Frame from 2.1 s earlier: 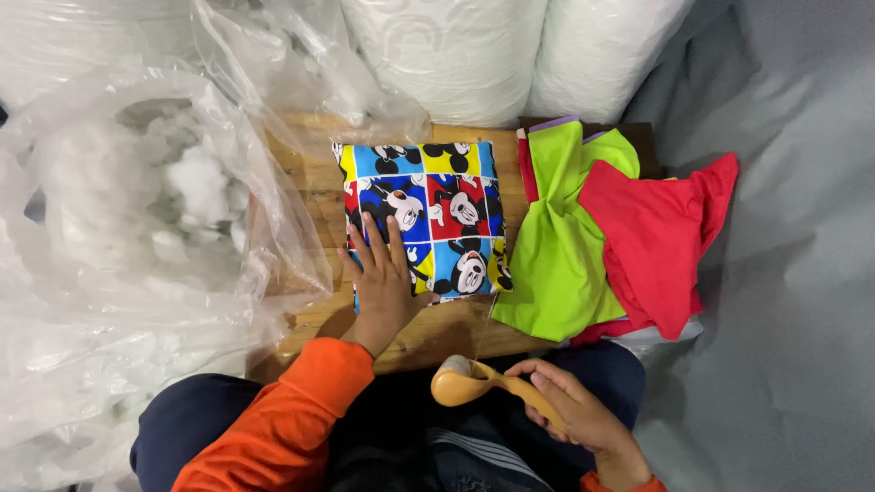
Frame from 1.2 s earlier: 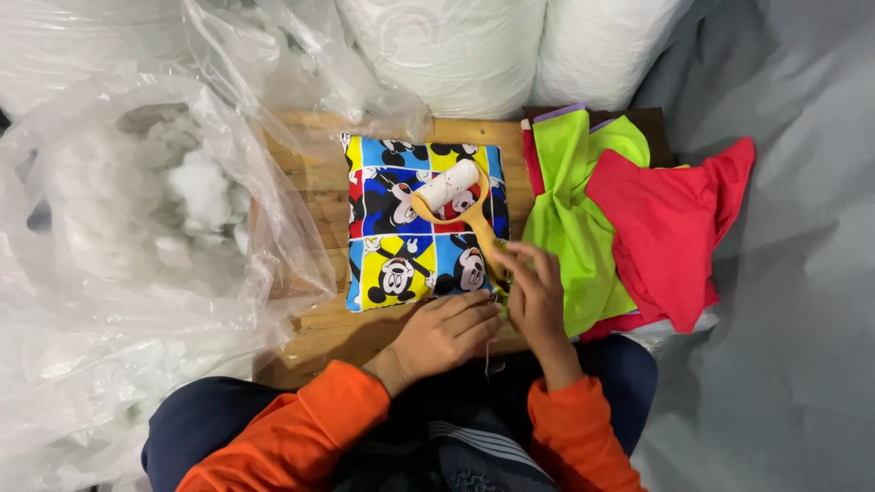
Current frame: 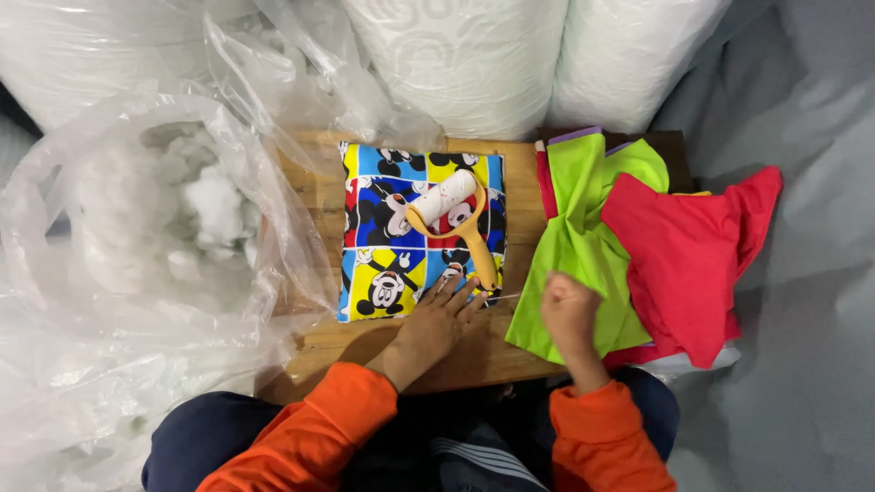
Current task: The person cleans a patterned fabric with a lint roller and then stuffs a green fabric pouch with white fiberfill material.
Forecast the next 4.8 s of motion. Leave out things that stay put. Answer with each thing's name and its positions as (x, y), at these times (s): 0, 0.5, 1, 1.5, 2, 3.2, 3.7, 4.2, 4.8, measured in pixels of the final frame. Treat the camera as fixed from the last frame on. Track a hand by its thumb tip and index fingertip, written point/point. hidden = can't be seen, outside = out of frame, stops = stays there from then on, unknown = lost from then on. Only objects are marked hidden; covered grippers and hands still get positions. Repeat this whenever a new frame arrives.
Mickey Mouse patterned cushion: (421, 231) (421, 231) (421, 231) (421, 231) (421, 231) (421, 231) (421, 231) (421, 231) (392, 233)
lint roller with yellow handle: (457, 221) (457, 221) (453, 213) (516, 267) (448, 206) (450, 232) (458, 243) (480, 251) (434, 176)
left hand: (466, 324)/(483, 294) (466, 327)/(488, 314) (467, 329)/(486, 317) (467, 328)/(481, 318) (471, 331)/(485, 322) (473, 294)/(470, 270) (488, 317)/(478, 286) (426, 305)/(439, 270) (417, 309)/(441, 266)
right hand: (548, 277)/(560, 305) (547, 244)/(526, 218) (475, 269)/(484, 242) (561, 300)/(563, 289) (472, 244)/(480, 227) (505, 300)/(506, 297) (475, 292)/(482, 269) (502, 287)/(493, 252) (450, 205)/(453, 173)

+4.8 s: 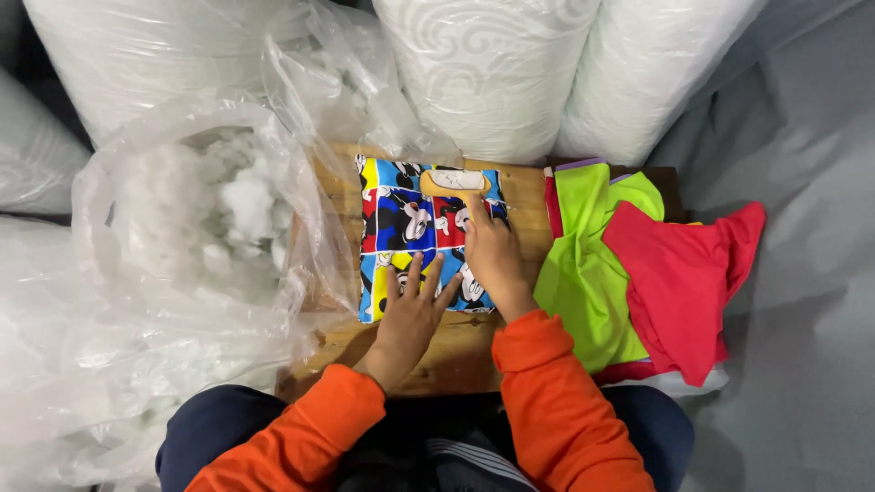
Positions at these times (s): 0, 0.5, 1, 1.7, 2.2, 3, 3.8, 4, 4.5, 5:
Mickey Mouse patterned cushion: (432, 238) (432, 247) (431, 246) (449, 258) (445, 255) (453, 259) (473, 192) (492, 205) (474, 256) (470, 261)
lint roller with yellow handle: (462, 193) (487, 324) (424, 208) (476, 302) (470, 289) (469, 271) (575, 286) (644, 272) (478, 269) (446, 211)
left hand: (434, 317)/(458, 277) (422, 297)/(404, 248) (405, 296)/(396, 243) (430, 317)/(391, 246) (409, 302)/(404, 251) (418, 313)/(404, 254) (460, 261)/(448, 238) (455, 276)/(473, 270) (448, 327)/(463, 307) (447, 330)/(452, 305)
right hand: (469, 222)/(473, 193) (522, 362)/(512, 334) (433, 234)/(439, 215) (497, 349)/(500, 317) (485, 334)/(495, 308) (478, 308)/(489, 284) (580, 342)/(600, 310) (633, 334)/(654, 307) (482, 313)/(485, 280) (448, 245)/(451, 212)

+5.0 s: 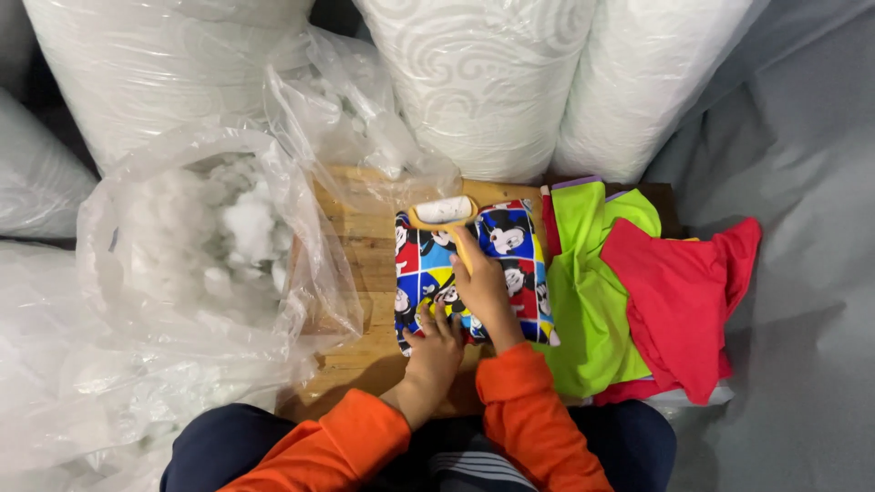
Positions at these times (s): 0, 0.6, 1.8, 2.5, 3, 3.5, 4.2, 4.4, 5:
Mickey Mouse patterned cushion: (473, 275) (463, 276) (461, 274) (459, 273) (459, 272) (452, 263) (458, 265) (458, 262) (449, 254)
lint roller with yellow handle: (450, 225) (476, 299) (502, 301) (490, 284) (498, 294) (472, 222) (496, 321) (484, 276) (462, 215)
left hand: (451, 344)/(455, 319) (452, 410)/(455, 332) (440, 346)/(456, 325) (442, 338)/(437, 325) (439, 339)/(444, 319) (441, 331)/(438, 316) (443, 333)/(451, 310) (444, 336)/(442, 325) (440, 329)/(438, 310)
right hand: (451, 260)/(454, 227) (485, 342)/(485, 307) (506, 341)/(510, 306) (490, 322)/(493, 290) (497, 336)/(505, 302) (467, 253)/(475, 225) (503, 363)/(504, 328) (486, 312)/(488, 277) (458, 246)/(463, 218)

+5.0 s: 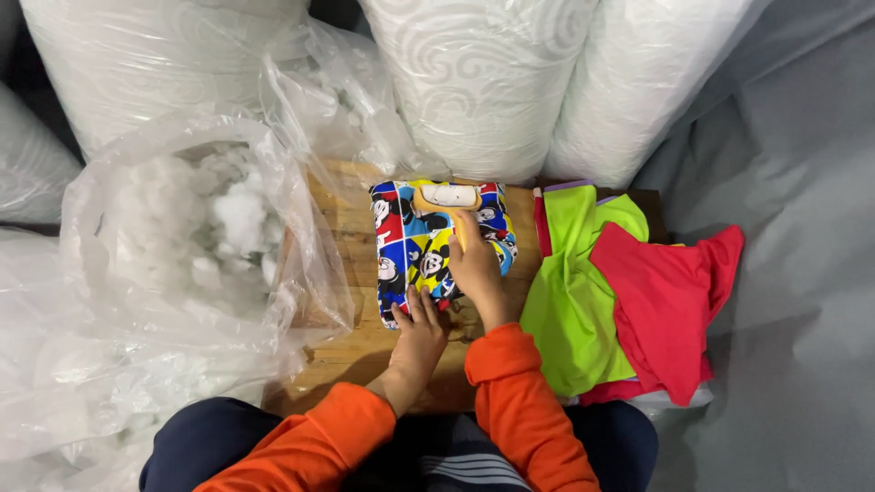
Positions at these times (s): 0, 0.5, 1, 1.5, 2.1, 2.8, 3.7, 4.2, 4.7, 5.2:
Mickey Mouse patterned cushion: (440, 249) (448, 254) (442, 258) (448, 276) (446, 278) (435, 266) (438, 268) (446, 272) (432, 269) (459, 258)
lint roller with yellow handle: (454, 209) (483, 314) (428, 234) (440, 249) (510, 312) (476, 226) (579, 234) (547, 224) stops
left hand: (430, 323)/(428, 305) (427, 329)/(435, 306) (430, 331)/(426, 317) (427, 334)/(423, 317) (427, 348)/(430, 336) (425, 332)/(421, 329) (427, 329)/(427, 335) (427, 276)/(392, 234) (423, 277)/(375, 237) (468, 274)/(447, 239)
right hand: (449, 240)/(455, 211) (496, 357)/(496, 323) (426, 269)/(427, 237) (440, 287)/(441, 251) (515, 351)/(517, 318) (474, 255)/(477, 228) (580, 267)/(586, 236) (535, 266)/(545, 230) (510, 281)/(506, 258) (650, 309)/(682, 277)

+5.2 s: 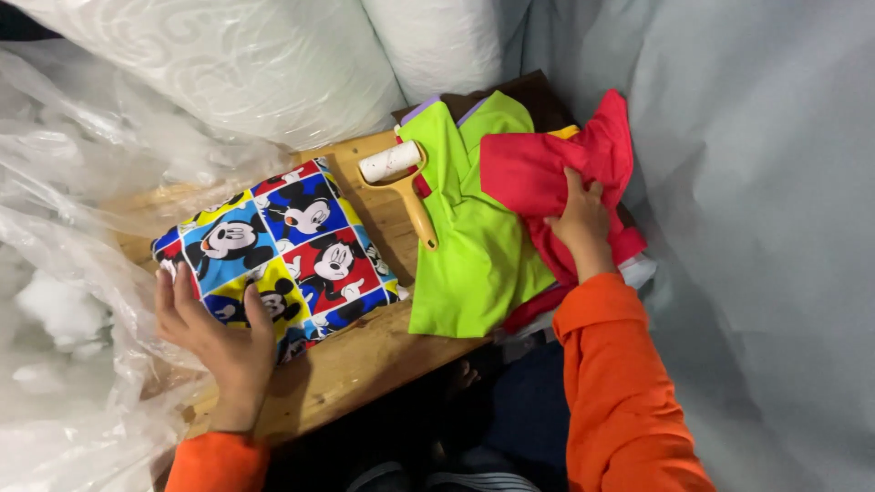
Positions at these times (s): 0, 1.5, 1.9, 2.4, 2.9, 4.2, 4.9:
stack of red and green fabric covers: (520, 212) (500, 198) (512, 189) (508, 186) (507, 182) (520, 186) (514, 200)
clear plastic zip bag: hidden hidden (521, 298) (505, 296) (498, 288) (480, 274) (280, 260)
left hand: (248, 287)/(183, 267) (459, 325)/(460, 300) (462, 276)/(435, 242) (440, 224)/(427, 205) (455, 241)/(435, 228) (437, 205)/(440, 213) (171, 238)/(189, 247)
right hand: (546, 217)/(569, 167) (483, 326)/(483, 249) (512, 242)/(508, 220) (529, 238)/(522, 208) (512, 237)/(509, 208) (500, 253)/(530, 212) (354, 295)/(360, 250)

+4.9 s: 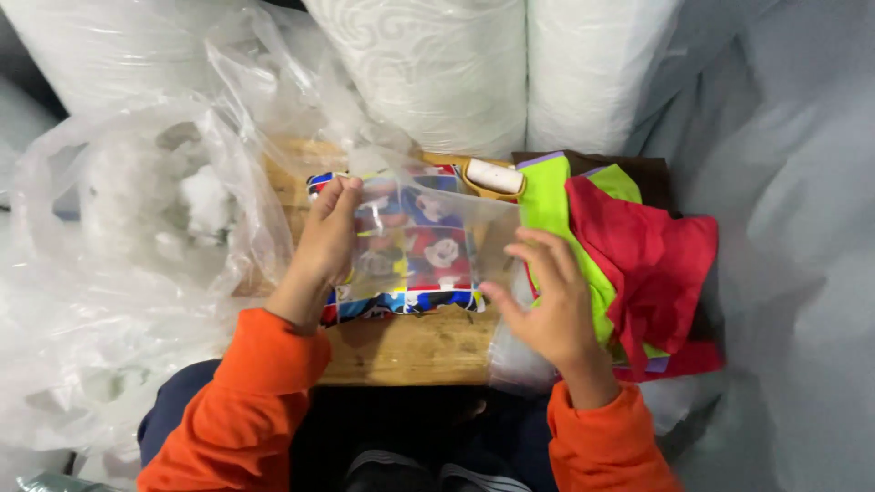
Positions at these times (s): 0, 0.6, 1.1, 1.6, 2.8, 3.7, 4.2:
clear plastic zip bag: (431, 232) (408, 211) (395, 208) (400, 221) (331, 173) (330, 201) (314, 205)
left hand: (358, 182)/(365, 194) (407, 267)/(392, 244) (384, 252)/(375, 240) (404, 267)/(400, 253) (316, 220)/(334, 190) (252, 190)/(265, 191) (269, 206)/(287, 192)
right hand: (484, 284)/(508, 249) (402, 243)/(403, 223) (391, 244)/(402, 234) (380, 245)/(417, 244) (400, 217)/(453, 200) (430, 205)/(431, 208) (407, 248)/(441, 205)

